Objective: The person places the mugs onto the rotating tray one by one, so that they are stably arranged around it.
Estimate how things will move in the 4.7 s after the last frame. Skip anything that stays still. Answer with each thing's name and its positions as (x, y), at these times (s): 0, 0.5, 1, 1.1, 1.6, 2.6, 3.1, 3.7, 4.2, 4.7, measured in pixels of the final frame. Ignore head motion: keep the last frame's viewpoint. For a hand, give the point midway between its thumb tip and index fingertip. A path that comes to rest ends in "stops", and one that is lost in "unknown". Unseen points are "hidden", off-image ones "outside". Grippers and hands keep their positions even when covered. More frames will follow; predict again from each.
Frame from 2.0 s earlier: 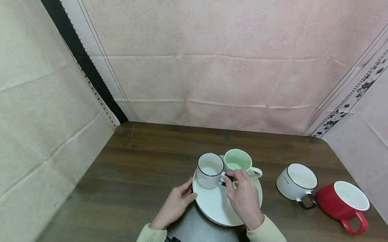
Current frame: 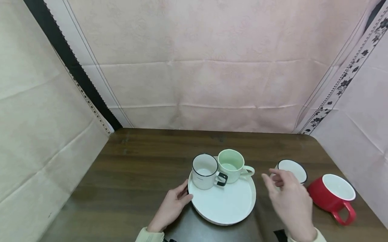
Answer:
red mug with white interior: (332, 194) (332, 194) (332, 194) (332, 194) (331, 192) (331, 190) (333, 193) (339, 195) (345, 197) (345, 196)
right hand: (266, 174) (334, 187) (352, 212) (349, 212) (350, 211) (350, 206) (354, 209) (364, 212) (372, 214) (375, 214)

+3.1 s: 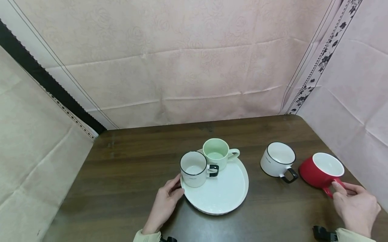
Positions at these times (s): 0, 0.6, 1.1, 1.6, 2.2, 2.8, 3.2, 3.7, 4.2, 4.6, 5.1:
red mug with white interior: (321, 171) (327, 173) (333, 174) (332, 175) (325, 175) (314, 173) (310, 173) (300, 172) (284, 171) (270, 171) (261, 171)
right hand: (341, 183) (351, 185) (358, 186) (361, 186) (354, 185) (344, 184) (342, 182) (328, 179) (310, 178) (295, 177) (285, 176)

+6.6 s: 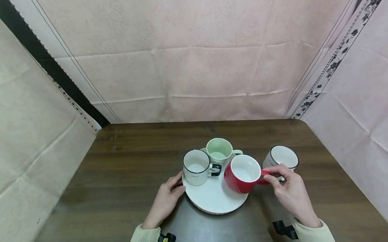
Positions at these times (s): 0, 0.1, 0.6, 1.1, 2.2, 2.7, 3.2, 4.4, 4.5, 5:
red mug with white interior: (243, 174) (242, 174) (239, 176) (237, 176) stops
right hand: (261, 175) (260, 175) (256, 174) (254, 173) (247, 165) (245, 163) (245, 161) (247, 159) stops

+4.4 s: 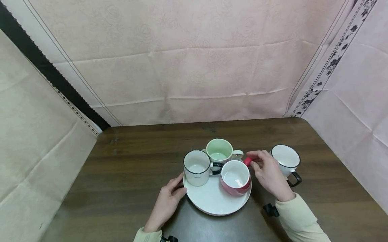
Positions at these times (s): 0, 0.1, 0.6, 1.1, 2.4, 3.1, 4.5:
right hand: (248, 159) (248, 159) (247, 157) (245, 156) (243, 158) (242, 160) (289, 161)

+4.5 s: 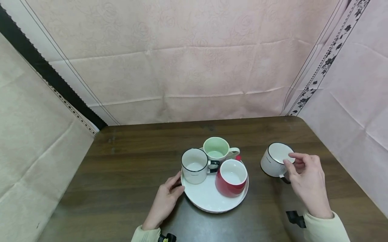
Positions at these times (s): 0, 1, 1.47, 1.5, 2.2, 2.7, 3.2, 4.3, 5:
right hand: (285, 158) (289, 172) (288, 174) (288, 174) (295, 174) (298, 174) (303, 171) (308, 169) (308, 169)

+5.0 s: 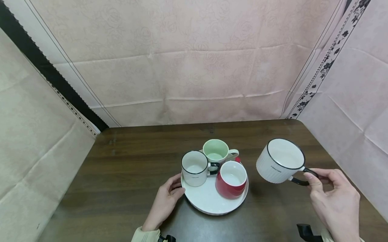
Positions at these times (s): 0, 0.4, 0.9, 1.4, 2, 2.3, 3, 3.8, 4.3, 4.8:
ribbed white mug with black rim and handle: (280, 161) (279, 162) (277, 163) (275, 165) (272, 167) (269, 169) (262, 172) (256, 176) (250, 180) (243, 182)
right hand: (307, 171) (306, 172) (304, 173) (303, 175) (299, 177) (296, 178) (288, 181) (282, 183) (275, 185) (268, 187)

